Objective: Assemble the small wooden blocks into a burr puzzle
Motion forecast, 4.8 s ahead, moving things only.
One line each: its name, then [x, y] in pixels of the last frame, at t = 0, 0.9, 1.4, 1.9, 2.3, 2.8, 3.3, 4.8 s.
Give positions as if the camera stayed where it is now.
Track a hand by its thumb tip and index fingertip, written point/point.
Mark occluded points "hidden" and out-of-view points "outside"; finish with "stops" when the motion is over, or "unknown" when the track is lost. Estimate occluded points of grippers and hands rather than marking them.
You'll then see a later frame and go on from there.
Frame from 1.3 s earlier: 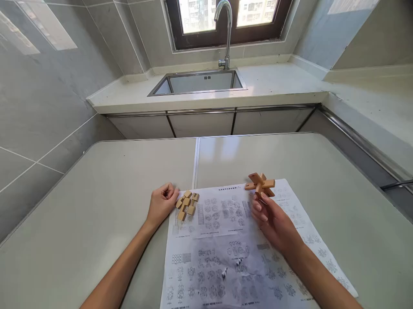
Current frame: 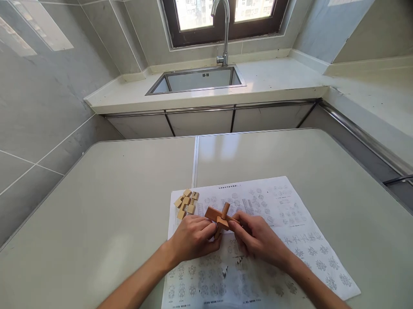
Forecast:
flat wooden slat with slot and narrow notch: [220, 219] [221, 218] [220, 217] [221, 216] [223, 217] [227, 219] [228, 214] [218, 245]
flat wooden slat with wide notch: [223, 215] [225, 213] [225, 212] [224, 211] [225, 217] [225, 219] [228, 212] [219, 241]
flat wooden slat with oval slot: [221, 221] [221, 219] [221, 219] [222, 218] [224, 216] [225, 220] [228, 217] [209, 242]
left hand: [215, 229]/[209, 241] [216, 226]/[212, 238] [216, 227]/[213, 238] [214, 228]/[211, 241] [216, 228]/[210, 240] [225, 236]/[215, 228] [221, 224]/[217, 240] [227, 303]/[227, 216]
right hand: [229, 222]/[236, 235] [231, 222]/[237, 237] [230, 221]/[233, 236] [231, 219]/[231, 231] [232, 221]/[240, 238] [237, 218]/[244, 239] [236, 215]/[239, 231] [225, 243]/[226, 257]

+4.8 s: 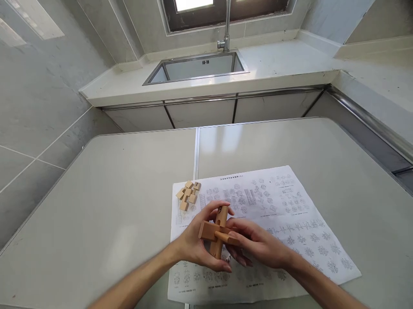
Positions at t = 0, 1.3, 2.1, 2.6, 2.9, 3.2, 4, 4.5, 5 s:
flat wooden slat with slot and narrow notch: [219, 234] [234, 197] [232, 195] [233, 197] [233, 197] [233, 197] [233, 197] [233, 197] [233, 215]
flat wooden slat with wide notch: [220, 230] [213, 215] [221, 211] [223, 214] [230, 216] [228, 215] [241, 186] [237, 191] [228, 204]
flat wooden slat with oval slot: [210, 232] [213, 213] [223, 205] [224, 211] [223, 221] [218, 214] [223, 216] [232, 233] [230, 226]
left hand: [228, 289]/[229, 206] [214, 243]/[224, 194] [214, 223]/[230, 207] [213, 221]/[233, 216] [215, 222]/[228, 229] [209, 213]/[222, 222] [219, 216]/[220, 211] [228, 231]/[226, 229] [229, 233]/[229, 212]
right hand: [227, 233]/[227, 245] [241, 203]/[241, 205] [240, 204]/[237, 197] [238, 214]/[231, 202] [235, 217]/[229, 212] [236, 215]/[231, 215] [252, 192]/[249, 194] [249, 195]/[241, 189] [240, 205]/[228, 198]

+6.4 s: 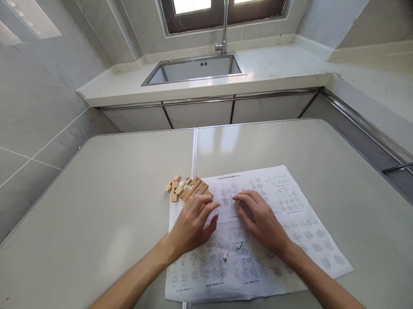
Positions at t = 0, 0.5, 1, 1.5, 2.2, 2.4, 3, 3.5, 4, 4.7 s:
left hand: [214, 214]/[220, 206] [225, 237]/[227, 241] [224, 236]/[227, 239] [224, 235]/[227, 238] [224, 234]/[227, 237] [224, 234]/[228, 238] [224, 234]/[227, 237] [224, 235]/[228, 238] [224, 235]/[227, 238] [185, 183]/[175, 171]
right hand: [239, 205]/[232, 201] [238, 206]/[230, 208] stops

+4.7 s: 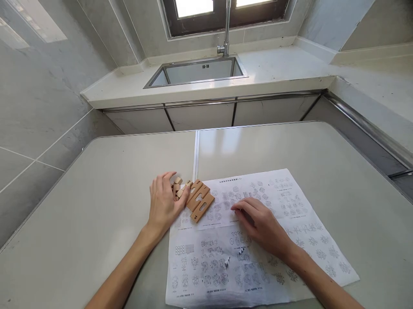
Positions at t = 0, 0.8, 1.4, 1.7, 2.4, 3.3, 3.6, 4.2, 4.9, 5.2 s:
light notched wooden block: [183, 189] [177, 184] [186, 187] [223, 228] [231, 238] [232, 234] [235, 223] [246, 200] [238, 210] [238, 205]
light notched wooden block: [176, 190] [169, 184] [177, 186] [219, 210] [222, 220] [224, 216] [224, 217] [226, 219] [229, 224] [227, 219]
light notched wooden block marked Z: [177, 181] [169, 177] [178, 176] [216, 218] [220, 230] [223, 225] [223, 225] hidden hidden hidden
left hand: [187, 186]/[177, 174] [181, 184]/[168, 176] [188, 187]/[176, 175] [226, 235]/[219, 208] [231, 242]/[221, 211] [215, 223]/[220, 222] [226, 248]/[224, 232] [226, 231]/[219, 217] [229, 235]/[231, 209] [228, 227]/[228, 202]
right hand: [240, 211]/[232, 213] [239, 211]/[232, 213] [239, 211]/[232, 213] [239, 210]/[233, 212] [237, 216]/[236, 218] [233, 238]/[236, 236] [237, 227]/[239, 228] [252, 197]/[247, 208] [245, 215]/[237, 213] [247, 207]/[239, 212]

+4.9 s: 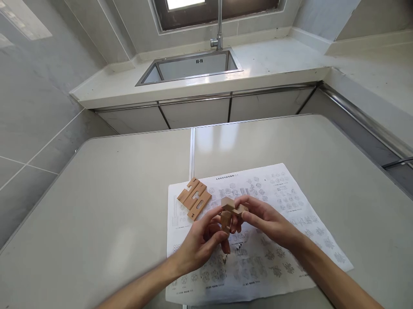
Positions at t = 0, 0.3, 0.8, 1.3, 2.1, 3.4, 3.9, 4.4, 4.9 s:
light notched wooden block: [233, 207] [233, 202] [229, 218] [226, 225] [224, 227] [227, 229] [226, 227] [219, 222] [213, 214]
light notched wooden block: [225, 221] [223, 216] [223, 225] [225, 228] [226, 231] [227, 232] [227, 232] [221, 229] [214, 218]
light notched wooden block marked Z: [219, 223] [219, 223] [219, 223] [219, 223] [219, 223] [219, 223] [219, 223] [219, 223] [227, 215]
left hand: [225, 233]/[227, 207] [224, 224]/[224, 199] [232, 240]/[226, 201] [238, 254]/[230, 209] [240, 259]/[227, 217] [225, 234]/[226, 229] [225, 232]/[228, 227] [230, 252]/[219, 216] [221, 232]/[214, 207]
right hand: [240, 212]/[232, 210] [242, 204]/[234, 209] [235, 218]/[228, 215] [231, 225]/[231, 220] [228, 227]/[231, 219] [228, 226]/[228, 223] [229, 221]/[228, 221] [235, 211]/[230, 211] [229, 217]/[223, 213]

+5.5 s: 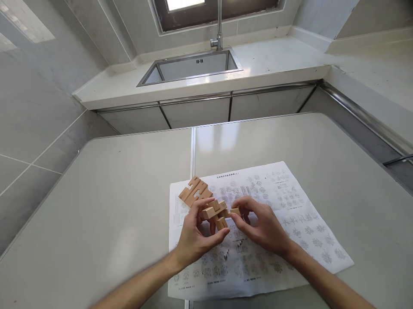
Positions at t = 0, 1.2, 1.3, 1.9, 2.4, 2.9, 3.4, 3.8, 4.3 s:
light notched wooden block: [215, 209] [214, 206] [216, 207] [216, 207] [216, 205] [219, 211] [224, 218] [226, 223] [222, 220]
light notched wooden block: [219, 215] [216, 213] [218, 214] [217, 214] [218, 212] [223, 218] [227, 223] [228, 226] [224, 232]
light notched wooden block marked Z: [232, 212] [232, 213] [228, 214] [230, 220] [229, 216] [231, 217] [231, 224] [230, 229] [224, 222]
left hand: [229, 230]/[214, 202] [222, 229]/[214, 196] [224, 233]/[215, 199] [224, 232]/[215, 198] [226, 226]/[216, 198] [230, 236]/[219, 202] [236, 245]/[227, 207] [238, 251]/[229, 209] [233, 257]/[227, 210]
right hand: [232, 214]/[234, 214] [238, 204]/[232, 208] [236, 207]/[230, 209] [232, 209]/[225, 217] [239, 218]/[220, 210] [228, 217]/[217, 220] [227, 228]/[222, 230] [226, 239]/[222, 236] [232, 219]/[230, 226]

